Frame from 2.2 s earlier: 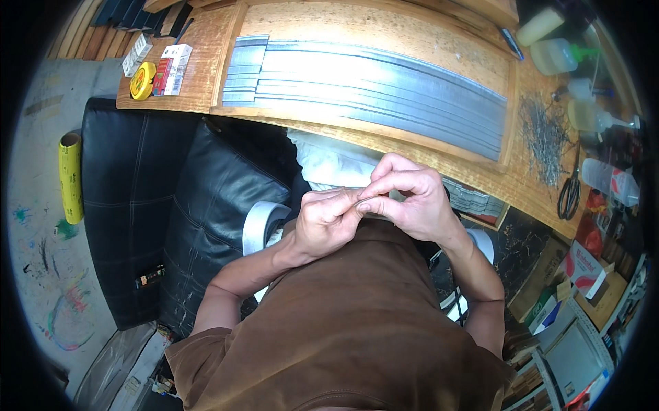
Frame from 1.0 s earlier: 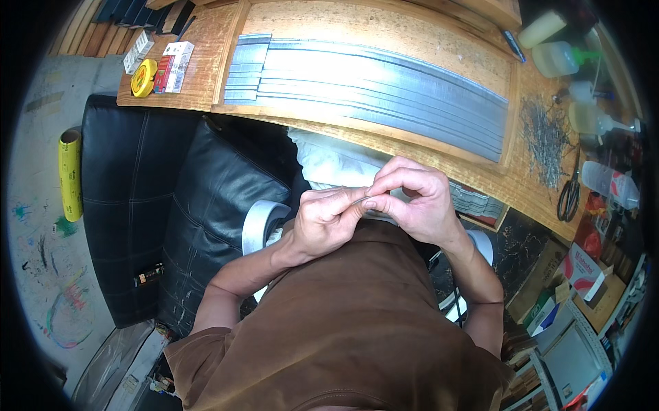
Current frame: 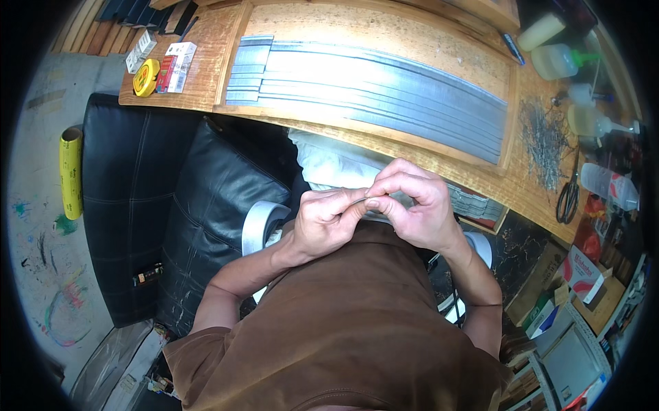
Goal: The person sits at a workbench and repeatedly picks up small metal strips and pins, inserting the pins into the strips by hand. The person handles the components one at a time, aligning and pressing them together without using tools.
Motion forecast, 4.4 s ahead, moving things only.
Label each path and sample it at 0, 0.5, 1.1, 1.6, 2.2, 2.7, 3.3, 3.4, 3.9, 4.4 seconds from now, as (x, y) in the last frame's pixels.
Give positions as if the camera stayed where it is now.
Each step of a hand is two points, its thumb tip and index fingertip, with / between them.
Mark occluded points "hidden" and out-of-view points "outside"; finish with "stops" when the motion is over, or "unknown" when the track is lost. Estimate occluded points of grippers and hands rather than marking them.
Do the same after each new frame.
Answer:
short stack of small metal strips: (361, 200) (364, 193) (391, 164) (390, 190) (379, 188) (365, 202) stops
left hand: (370, 202)/(376, 187) (375, 193)/(383, 181) (390, 164)/(409, 154) (395, 208)/(396, 209) (381, 197)/(386, 193) (369, 205)/(373, 195) (372, 208)/(377, 196) (372, 207)/(377, 195) (376, 208)/(378, 202) (375, 208)/(374, 207)
right hand: (371, 200)/(373, 194) (497, 179)/(499, 177) (405, 168)/(406, 154) (386, 197)/(390, 184) (377, 192)/(377, 178) (367, 209)/(364, 193) (369, 210)/(369, 199) (368, 210)/(369, 199) (367, 210)/(367, 199) (362, 211)/(365, 198)

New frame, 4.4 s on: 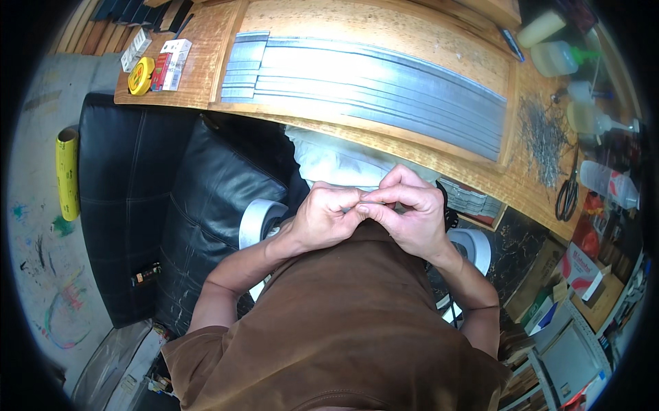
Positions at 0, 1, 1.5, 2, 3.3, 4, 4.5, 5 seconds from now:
left hand: (373, 206)/(372, 205) (369, 206)/(375, 200) (370, 208)/(375, 201) (370, 207)/(373, 204) (370, 206)/(377, 198) (375, 203)/(379, 197) (375, 199)/(384, 190) (377, 206)/(380, 205)
right hand: (360, 209)/(363, 196) (370, 206)/(371, 194) (367, 207)/(373, 200) (368, 205)/(372, 195) (368, 206)/(374, 197) (372, 198)/(377, 193) (516, 187)/(519, 183) (422, 194)/(427, 189)

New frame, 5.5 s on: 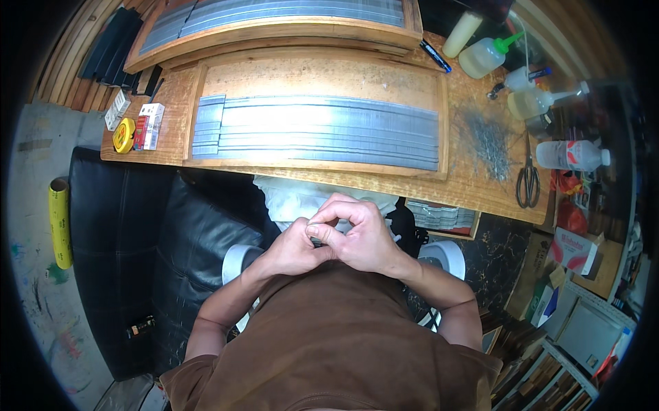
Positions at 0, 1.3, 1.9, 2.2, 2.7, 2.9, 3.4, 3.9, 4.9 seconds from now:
short stack of small metal strips: (317, 241) (309, 219) (342, 225) (341, 215) (339, 207) (336, 191) (332, 193) (331, 218) (310, 227)
left hand: (339, 249)/(341, 243) (304, 206)/(319, 188) (346, 225)/(354, 217) (348, 211)/(350, 210) (342, 210)/(349, 200) (334, 194)/(343, 185) (346, 205)/(348, 201) (341, 211)/(346, 212) (318, 229)/(318, 227)
right hand: (313, 228)/(313, 225) (324, 261)/(319, 249) (333, 266)/(333, 255) (330, 253)/(328, 242) (344, 236)/(353, 216) (340, 197)/(336, 177) (336, 194)/(335, 182) (336, 199)/(328, 200) (311, 230)/(307, 219)

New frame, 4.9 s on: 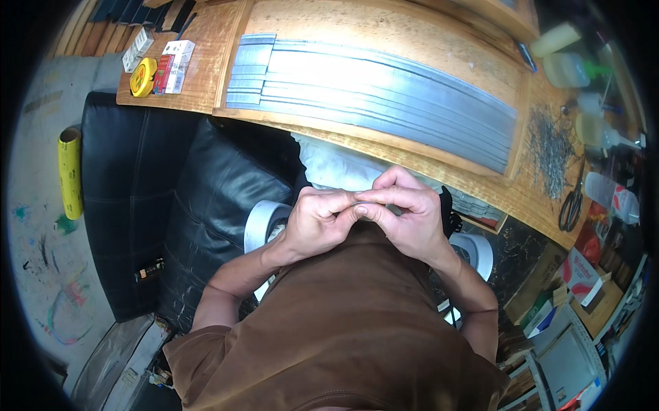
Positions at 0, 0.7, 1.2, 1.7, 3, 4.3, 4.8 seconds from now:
short stack of small metal strips: (357, 202) (357, 191) (360, 188) (360, 190) (374, 159) (370, 182) (370, 181)
left hand: (364, 205)/(364, 203) (365, 197)/(370, 192) (367, 192)/(372, 181) (363, 193)/(374, 184) (390, 158)/(403, 149) (372, 185)/(376, 182) (371, 187)/(371, 186)
right hand: (359, 208)/(357, 195) (358, 199)/(360, 185) (360, 196)/(365, 183) (363, 199)/(366, 184) (399, 159)/(389, 138) (369, 191)/(371, 176) (368, 190)/(369, 173)

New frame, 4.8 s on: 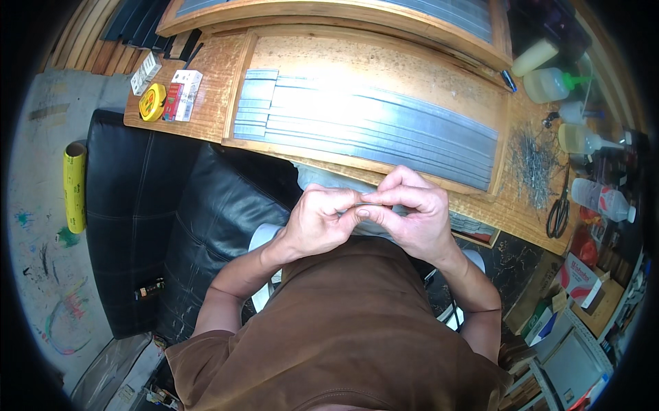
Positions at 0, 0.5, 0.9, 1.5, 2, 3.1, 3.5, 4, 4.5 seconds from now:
left hand: (365, 210)/(365, 209) (367, 211)/(374, 199) (366, 213)/(374, 200) (367, 211)/(374, 198) (367, 211)/(374, 199) (368, 213)/(365, 216) (367, 213)/(362, 216) (365, 214)/(350, 221) (365, 214)/(361, 219)
right hand: (362, 213)/(362, 198) (370, 213)/(370, 203) (368, 216)/(372, 208) (370, 214)/(378, 206) (371, 213)/(378, 206) (359, 216)/(362, 204) stops

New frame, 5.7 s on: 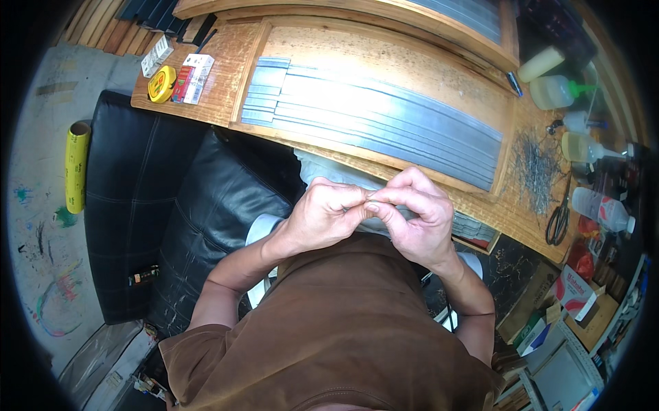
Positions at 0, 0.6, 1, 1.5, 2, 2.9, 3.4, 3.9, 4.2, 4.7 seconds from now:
short stack of small metal strips: (368, 200) (377, 192) (400, 194) (472, 195) (530, 197) (485, 216) (380, 217) (371, 210) stops
left hand: (375, 210)/(378, 206) (382, 199)/(395, 183) (402, 201)/(418, 182) (445, 190)/(459, 175) (535, 184)/(537, 180) (488, 212)/(492, 191) (396, 225)/(398, 221) (379, 206)/(376, 208) (379, 203)/(380, 201) (377, 202)/(380, 200)
right hand: (369, 206)/(371, 196) (502, 193)/(509, 186) (524, 177)/(531, 171) (547, 179)/(553, 173) (543, 181)/(548, 174) (494, 202)/(498, 196) (384, 209)/(384, 201) (377, 240)/(394, 229) (378, 237)/(386, 233) (383, 239)/(386, 235)

